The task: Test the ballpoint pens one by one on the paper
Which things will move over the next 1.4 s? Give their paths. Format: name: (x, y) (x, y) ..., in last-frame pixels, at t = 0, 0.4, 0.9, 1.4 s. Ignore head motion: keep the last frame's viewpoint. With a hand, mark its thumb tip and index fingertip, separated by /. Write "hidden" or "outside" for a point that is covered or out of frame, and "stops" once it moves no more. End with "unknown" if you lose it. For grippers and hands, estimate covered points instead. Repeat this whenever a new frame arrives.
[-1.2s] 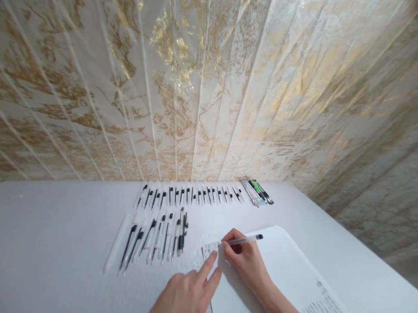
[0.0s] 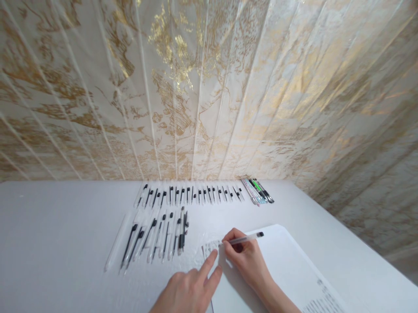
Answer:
frosted pen with black end: (243, 239) (255, 236) (254, 268) (243, 272)
left hand: (199, 288)/(217, 270) (209, 267)/(220, 261) (200, 225)/(201, 215) (215, 241)/(218, 231)
right hand: (225, 244)/(225, 249) (233, 231)/(230, 234) (229, 263)/(231, 270) (223, 271)/(220, 275)

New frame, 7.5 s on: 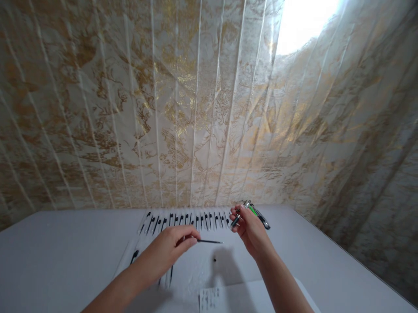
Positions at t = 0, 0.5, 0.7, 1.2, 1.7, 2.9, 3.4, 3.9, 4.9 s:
clear pen with black grip: (240, 215) (210, 236) (229, 220) (226, 223) (227, 222) (231, 220) (221, 219) (207, 210) (210, 209)
thin black ink refill: (206, 241) (198, 250) (195, 278) (197, 282) hidden hidden hidden hidden hidden
small metal pen tip: (214, 259) (214, 259) (214, 259) (214, 259) (214, 259) (211, 229) (202, 222) (185, 210) (187, 206)
left hand: (197, 240)/(199, 246) (201, 229)/(197, 243) (213, 250)/(200, 276) (216, 254)/(204, 284) (204, 239)/(210, 245) (213, 233)/(211, 231) (205, 221)/(203, 221) (189, 209)/(186, 211) (188, 206)/(188, 204)
right hand: (239, 204)/(236, 209) (207, 222)/(204, 231) (228, 207)/(225, 213) (225, 210)/(221, 215) (227, 209)/(228, 216) (233, 210)/(229, 215) (232, 212)/(229, 214) (222, 215)/(222, 209) (223, 213)/(224, 214)

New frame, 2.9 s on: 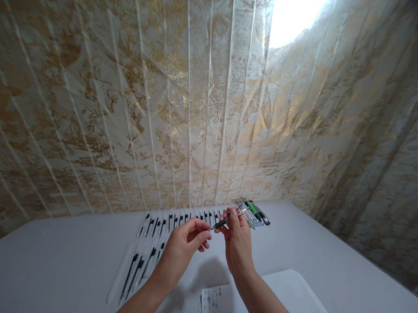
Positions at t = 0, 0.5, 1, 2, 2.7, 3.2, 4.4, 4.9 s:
clear pen with black grip: (230, 218) (220, 218) (206, 210) (208, 209) (209, 213) (211, 212) (236, 223) (241, 245)
small metal pen tip: (210, 229) (200, 222) (183, 211) (184, 207) (188, 210) (189, 211) (208, 214) (215, 248)
left hand: (212, 233)/(210, 231) (203, 221)/(202, 221) (187, 210)/(184, 212) (186, 207)/(186, 205) (190, 210)/(190, 208) (191, 211)/(191, 210) unknown
right hand: (232, 209)/(228, 214) (230, 211)/(227, 213) (220, 214)/(221, 208) (222, 212)/(223, 212) (223, 210)/(222, 218) (221, 213)/(223, 216) (225, 210)/(212, 212) (220, 249)/(219, 247)

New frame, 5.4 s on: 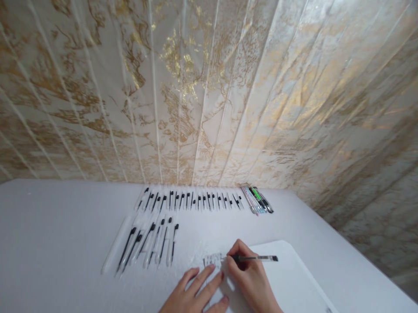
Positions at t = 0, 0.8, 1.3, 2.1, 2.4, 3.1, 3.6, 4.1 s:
clear pen with black grip: (253, 258) (252, 259) (251, 260) (251, 260) (250, 260) (249, 260) (249, 260) (265, 271)
left hand: (217, 308)/(225, 295) (220, 308)/(224, 296) (218, 309)/(223, 296) outside/(221, 296) outside/(223, 295) (211, 311)/(222, 296) (203, 308)/(223, 295) (211, 280)/(218, 281)

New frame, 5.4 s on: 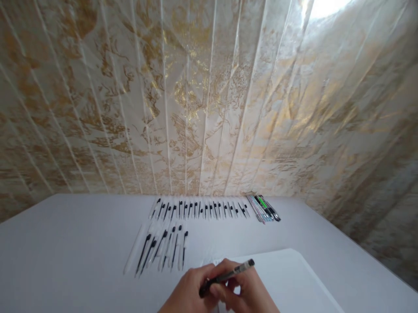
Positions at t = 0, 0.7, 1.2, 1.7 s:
clear pen with black grip: (229, 275) (230, 280) (238, 252) (237, 253)
left hand: (227, 294)/(232, 291) (218, 299)/(225, 284) (214, 267)/(215, 271) (218, 270)/(218, 282)
right hand: (213, 287)/(207, 285) (217, 289)/(214, 294) (225, 256)/(228, 262) (225, 259)/(227, 263)

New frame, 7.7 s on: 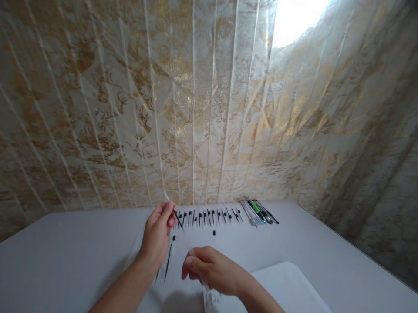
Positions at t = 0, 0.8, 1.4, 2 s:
frosted pen barrel: (199, 270) (235, 214) (217, 226) (212, 225)
thin black ink refill: (176, 217) (235, 225) hidden hidden
small black pen end cap: (214, 233) (217, 232) (199, 209) (200, 210)
left hand: (177, 202)/(175, 209) (216, 239)/(222, 233) (199, 206)/(196, 204) (201, 207)/(197, 207)
right hand: (185, 261)/(186, 285) (228, 206)/(222, 218) (212, 231)/(212, 230) (210, 232)/(210, 230)

